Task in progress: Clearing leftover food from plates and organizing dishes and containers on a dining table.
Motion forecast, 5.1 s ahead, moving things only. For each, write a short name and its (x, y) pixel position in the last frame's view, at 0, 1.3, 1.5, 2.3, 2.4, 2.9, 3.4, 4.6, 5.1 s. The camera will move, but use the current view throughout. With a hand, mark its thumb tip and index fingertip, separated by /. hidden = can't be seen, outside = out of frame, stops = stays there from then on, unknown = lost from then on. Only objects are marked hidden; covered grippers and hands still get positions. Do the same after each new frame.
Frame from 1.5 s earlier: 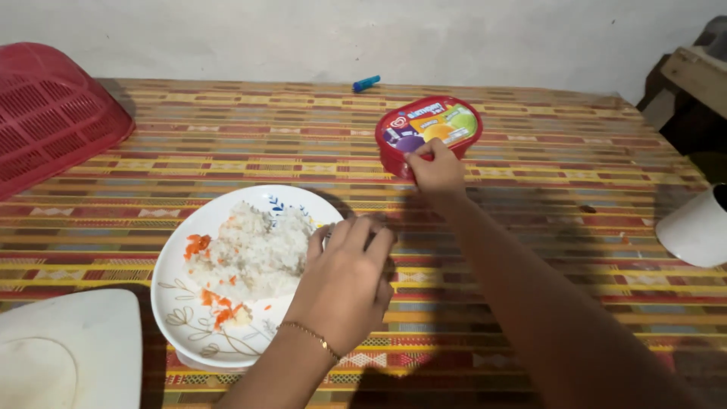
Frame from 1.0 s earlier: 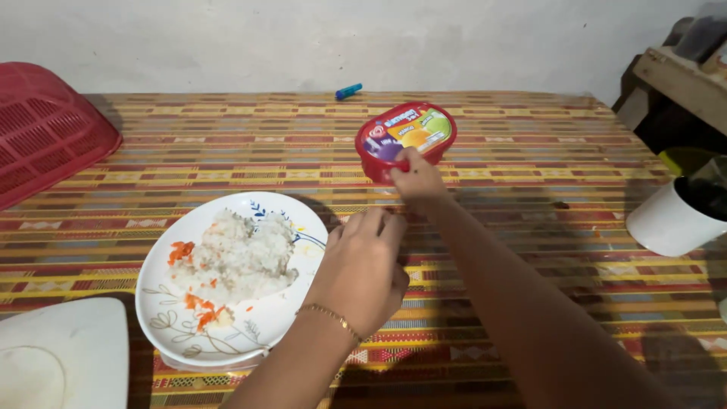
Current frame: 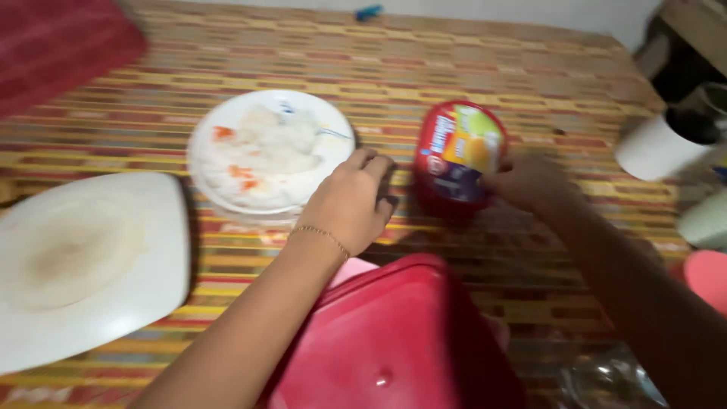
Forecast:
stacked white plates: (80, 264) (198, 236) (208, 205) (219, 223) (220, 224) (201, 213) (123, 340) outside outside
left hand: (382, 201)/(388, 164) outside (17, 249)/(27, 239) (33, 260)/(45, 254) (23, 254)/(36, 254) (20, 233)/(19, 231) outside outside outside
right hand: (473, 173)/(494, 176) (118, 261)/(138, 251) (142, 214)/(181, 206) (149, 232)/(175, 229) (137, 225)/(181, 217) (100, 214)/(169, 165) outside/(1, 358) outside outside

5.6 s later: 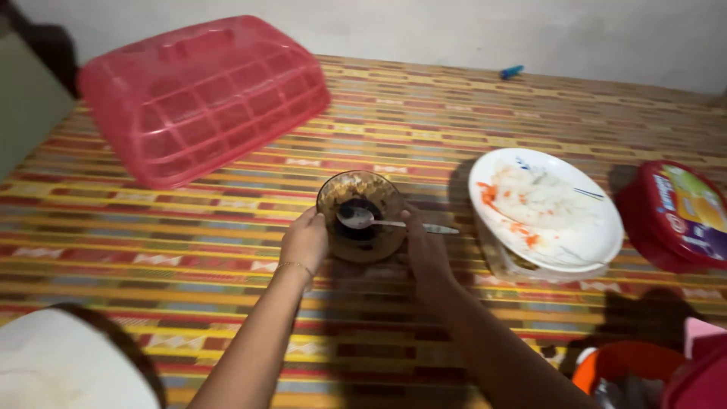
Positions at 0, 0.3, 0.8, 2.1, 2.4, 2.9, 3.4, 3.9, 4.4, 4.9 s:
glass sauce bowl: (359, 209) (398, 203) (401, 206) (427, 201) stops
round cork coaster: (365, 233) (400, 227) (397, 232) (421, 238) stops
metal spoon: (393, 224) (393, 224) (423, 217) outside outside outside hidden hidden hidden hidden
red mesh food cover: (204, 98) (204, 98) (204, 98) (204, 98) (204, 98) (204, 98) (204, 98) (210, 82) (201, 86) (201, 130)
left hand: (320, 213)/(320, 210) (366, 206)/(366, 201) (387, 222)/(366, 218) outside outside outside (274, 217)/(271, 219) (186, 137)/(156, 96) (207, 127)/(180, 61) (179, 204)/(182, 134)
right hand: (406, 208)/(404, 207) (436, 198)/(442, 195) (444, 216)/(442, 232) outside outside outside (358, 165)/(360, 164) (243, 118)/(251, 114) (221, 90)/(234, 79) (228, 119)/(247, 82)

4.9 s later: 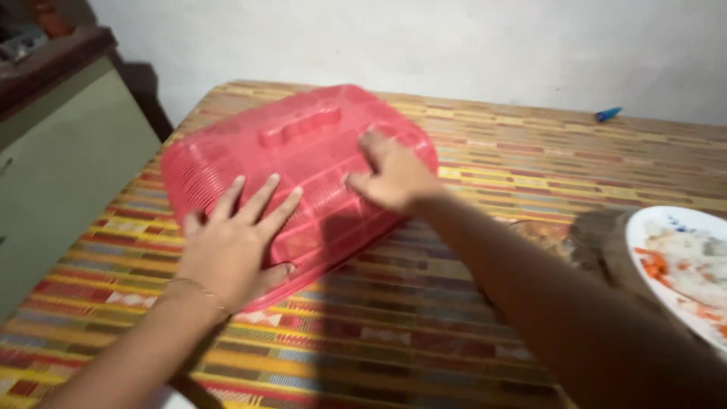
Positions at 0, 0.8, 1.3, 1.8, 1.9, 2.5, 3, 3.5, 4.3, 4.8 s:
red mesh food cover: (298, 182) (346, 174) (649, 249) (659, 288) (655, 283) (612, 291) (613, 288) (607, 275) stops
left hand: (290, 266)/(299, 194) (304, 100)/(298, 87) (631, 134)/(630, 109) (689, 184)/(674, 157) (672, 184)/(659, 157) (623, 231)/(633, 211) (618, 236)/(628, 217) outside outside outside
right hand: (347, 181)/(359, 140) (532, 119)/(524, 114) outside outside outside outside outside outside outside outside

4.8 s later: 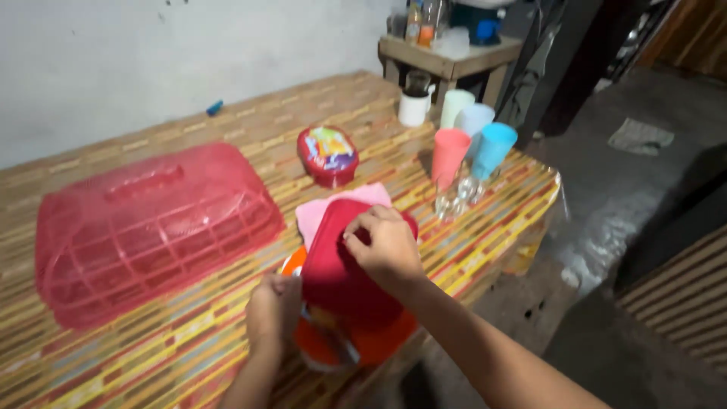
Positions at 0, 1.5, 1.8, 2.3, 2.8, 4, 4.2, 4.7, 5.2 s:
red square lid: (354, 261) (287, 238) (263, 268) outside outside outside outside (45, 227) (300, 201)
left hand: (299, 277)/(292, 295) (244, 267)/(241, 273) (222, 303)/(223, 313) outside outside outside outside outside (278, 208)/(256, 209)
right hand: (351, 237)/(352, 234) (394, 191)/(409, 196) (378, 190)/(385, 180) (47, 398)/(62, 386) outside outside outside/(20, 284) (83, 209)/(98, 212) (368, 176)/(373, 188)

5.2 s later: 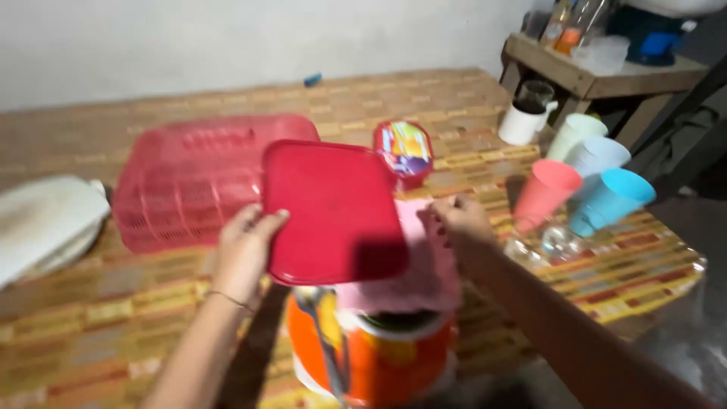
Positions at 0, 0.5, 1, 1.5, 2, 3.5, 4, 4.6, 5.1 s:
red square lid: (333, 212) (397, 253) (517, 223) (480, 260) (440, 270) (429, 213) stops
pink square dish with stacked bowls: (415, 267) (401, 265) (387, 262) (392, 256) (371, 244) (395, 243) stops
left hand: (300, 215)/(284, 208) (361, 268)/(353, 268) (358, 294)/(337, 298) (361, 282)/(347, 287) (348, 280)/(325, 277) (472, 131)/(459, 117) (473, 137)/(470, 129) (470, 132)/(469, 123) (486, 129)/(486, 129)
right hand: (428, 201)/(431, 215) (437, 250)/(446, 224) (565, 217)/(572, 187) (508, 246)/(514, 220) (450, 254)/(452, 235) (498, 92)/(495, 92) (497, 157)/(504, 156) (481, 137)/(475, 131) (481, 150)/(470, 143)

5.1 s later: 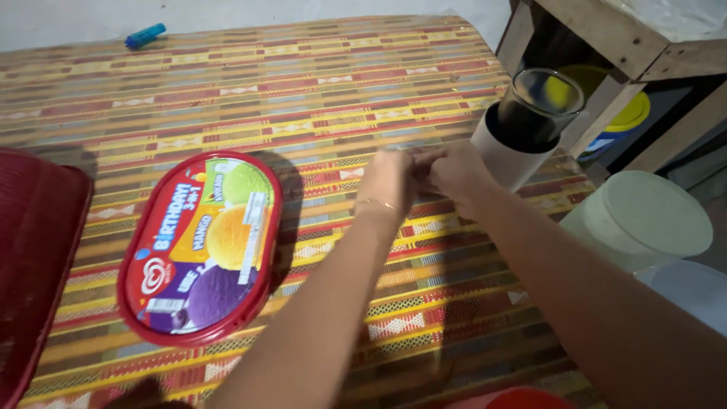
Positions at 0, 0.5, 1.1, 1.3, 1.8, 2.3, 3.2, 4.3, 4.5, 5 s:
left hand: (419, 181)/(421, 175) (339, 167)/(344, 171) outside outside outside outside outside outside outside outside
right hand: (429, 182)/(414, 168) (375, 172)/(348, 142) outside outside outside outside outside unknown

